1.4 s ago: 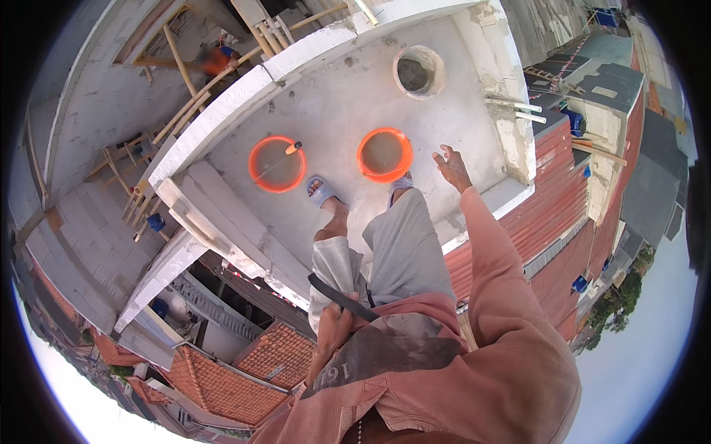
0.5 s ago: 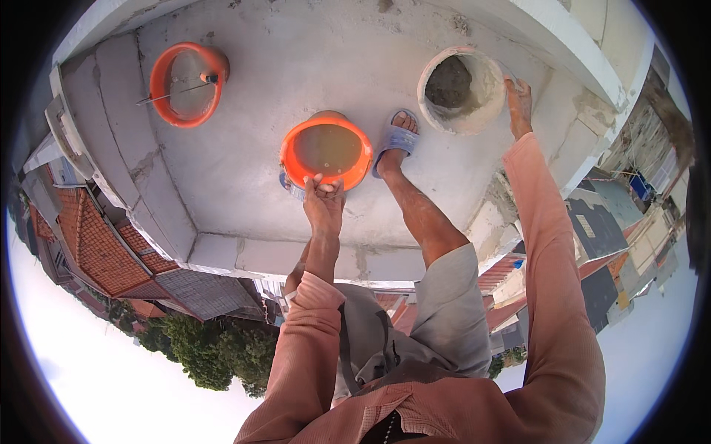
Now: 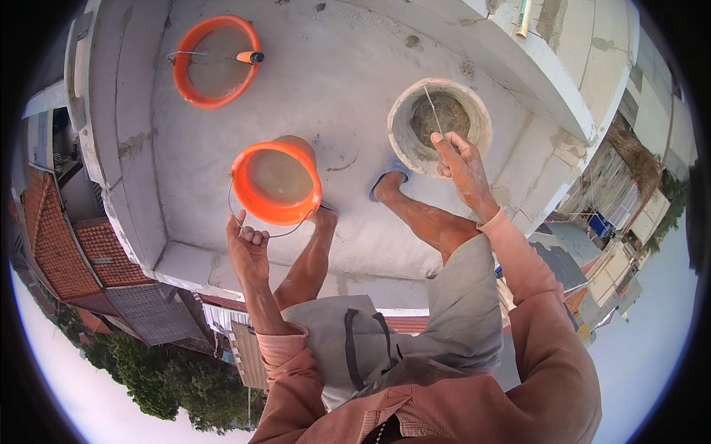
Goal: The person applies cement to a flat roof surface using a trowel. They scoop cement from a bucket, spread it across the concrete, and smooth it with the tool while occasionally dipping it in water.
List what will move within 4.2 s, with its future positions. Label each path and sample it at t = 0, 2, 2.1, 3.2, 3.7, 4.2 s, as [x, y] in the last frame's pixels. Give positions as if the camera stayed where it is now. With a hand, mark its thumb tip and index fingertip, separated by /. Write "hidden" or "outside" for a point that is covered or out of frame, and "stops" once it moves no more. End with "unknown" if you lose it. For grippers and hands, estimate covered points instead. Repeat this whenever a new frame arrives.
orange-handled trowel: [244, 58] [251, 14] [256, 9] outside [372, 15] [321, 111]
orange plastic bucket: [278, 181] [214, 188] stops
cement-coated whitish bucket: [439, 127] [299, 147] stops
left hand: [232, 216]/[244, 212] [280, 214]/[262, 183] [281, 215]/[263, 184] outside outside [152, 56]/[155, 24]
right hand: [442, 132]/[448, 155] [282, 33]/[289, 19] [285, 31]/[294, 16] [367, 8]/[383, 17] [388, 21]/[388, 28] [358, 131]/[357, 115]

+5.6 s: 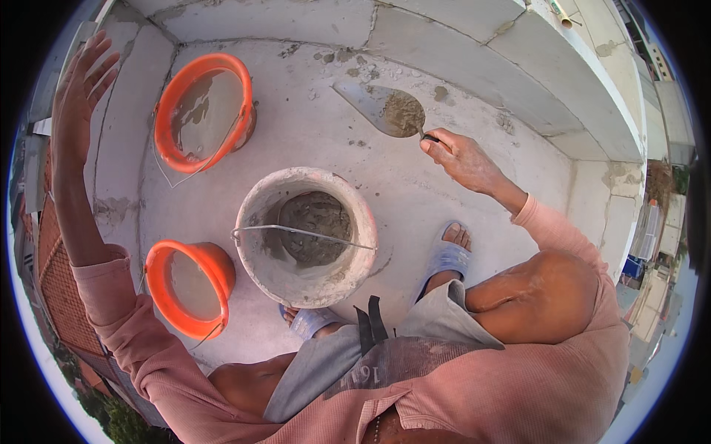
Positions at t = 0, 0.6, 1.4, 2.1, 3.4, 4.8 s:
orange-handled trowel: [398, 114] [270, 80] [482, 141] [457, 127] [500, 154] [639, 93]
left hand: [84, 56]/[98, 38] [150, 18]/[151, 19] [147, 24]/[150, 20] [144, 34]/[151, 25] [393, 70]/[372, 61] outside
right hand: [423, 154]/[426, 146] [265, 89]/[269, 96] [485, 147]/[479, 156] [468, 138]/[461, 146] [513, 162]/[513, 159] [653, 103]/[647, 116]

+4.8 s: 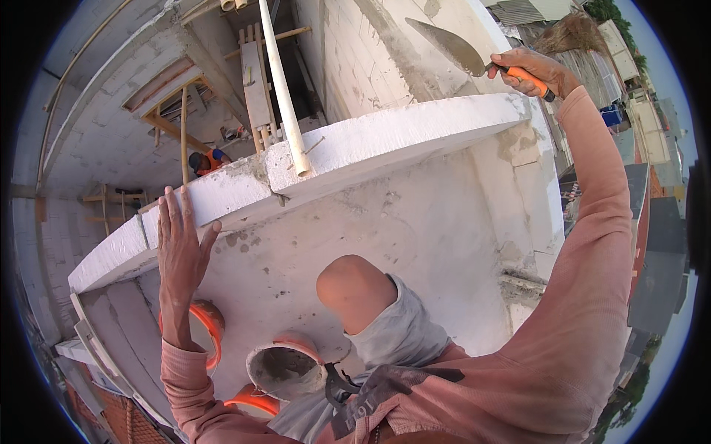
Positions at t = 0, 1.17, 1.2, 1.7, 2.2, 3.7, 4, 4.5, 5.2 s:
orange-handled trowel: [472, 60] [434, 204] [434, 207] [449, 226] [408, 190] hidden [545, 200] [436, 293] [302, 284]
right hand: [496, 57]/[498, 77] [442, 207]/[445, 218] [444, 209]/[446, 220] [439, 225]/[433, 228] [402, 189]/[396, 189] [519, 62]/[522, 62] [544, 213]/[540, 217] [439, 314]/[439, 318] [315, 294]/[325, 285]

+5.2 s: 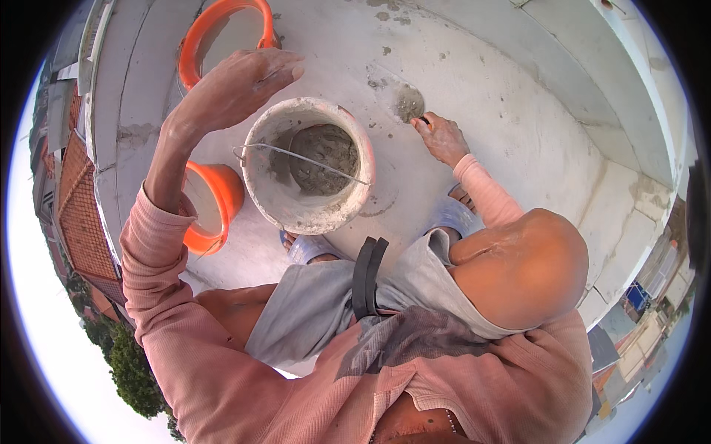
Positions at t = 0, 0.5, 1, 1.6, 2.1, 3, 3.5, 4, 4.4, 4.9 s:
orange-handled trowel: [407, 102] [392, 98] hidden [390, 11] [391, 35] [378, 51] [376, 47] [375, 45] [359, 43] [355, 24]
orange plastic bucket: [209, 206] [209, 206] [209, 206] [194, 210] [188, 201] [192, 203] [180, 170] [180, 237] [190, 269] [169, 277]
left hand: [290, 73]/[286, 57] [147, 152]/[155, 130] [116, 252]/[118, 228] [198, 252]/[216, 237] [198, 234]/[210, 223] [203, 237]/[212, 231] [147, 178]/[154, 177] [179, 267]/[183, 264] [170, 271]/[174, 271] [171, 310]/[173, 306]
right hand: [413, 121]/[424, 127] [413, 102]/[415, 119] unknown

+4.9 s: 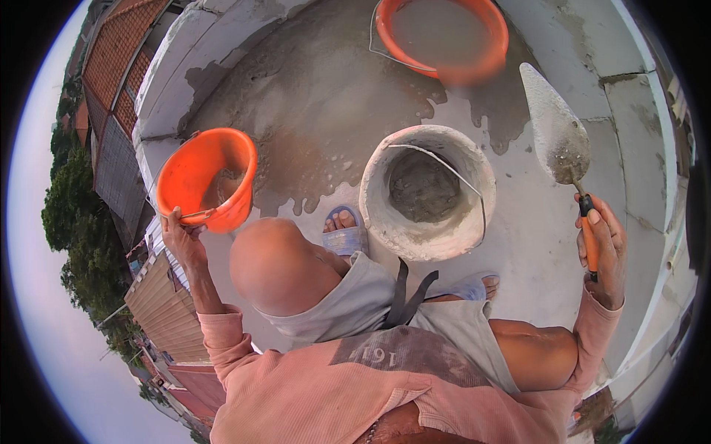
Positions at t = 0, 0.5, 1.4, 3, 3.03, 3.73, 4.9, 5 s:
orange-handled trowel: [569, 158] [598, 147] [552, 220] [419, 21] [420, 26] outside [386, 142] [383, 135]
orange plastic bucket: [208, 181] [225, 109] [270, 69] [278, 56] stops
left hand: [174, 207]/[177, 203] [207, 151]/[183, 139] [256, 103]/[252, 107] [70, 270]/[95, 180] [61, 254]/[90, 167] [43, 172]/[87, 106] [68, 128]/[122, 74] [69, 137]/[121, 80]
right hand: [595, 209]/[581, 197] [618, 206]/[603, 189] [505, 277]/[522, 269] [147, 80]/[270, 151] [147, 65]/[271, 139] unknown

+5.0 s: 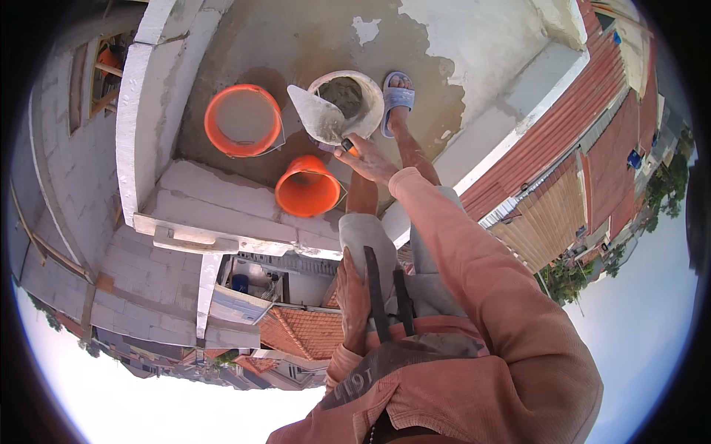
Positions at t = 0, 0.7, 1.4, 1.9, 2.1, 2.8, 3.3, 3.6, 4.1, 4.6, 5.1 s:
orange-handled trowel: [324, 122] [364, 64] [367, 58] [364, 48] [428, 34] [404, 61] [433, 74] [457, 55] [360, 11] outside outside
left hand: [370, 271]/[344, 250] [380, 240]/[341, 239] [381, 237]/[343, 236] [372, 237]/[339, 234] [370, 235]/[336, 232] [338, 216]/[299, 211] [322, 179]/[278, 185] [292, 178]/[262, 192] [290, 145]/[267, 161] [283, 137]/[262, 146] [270, 152]/[251, 156]
right hand: [340, 153]/[347, 139] [382, 76]/[390, 73] [384, 66]/[394, 62] [382, 60]/[392, 62] [424, 46]/[426, 56] [416, 77]/[422, 81] [448, 89]/[451, 96] [458, 71]/[460, 81] [391, 18]/[397, 15] outside [374, 4]/[375, 15]

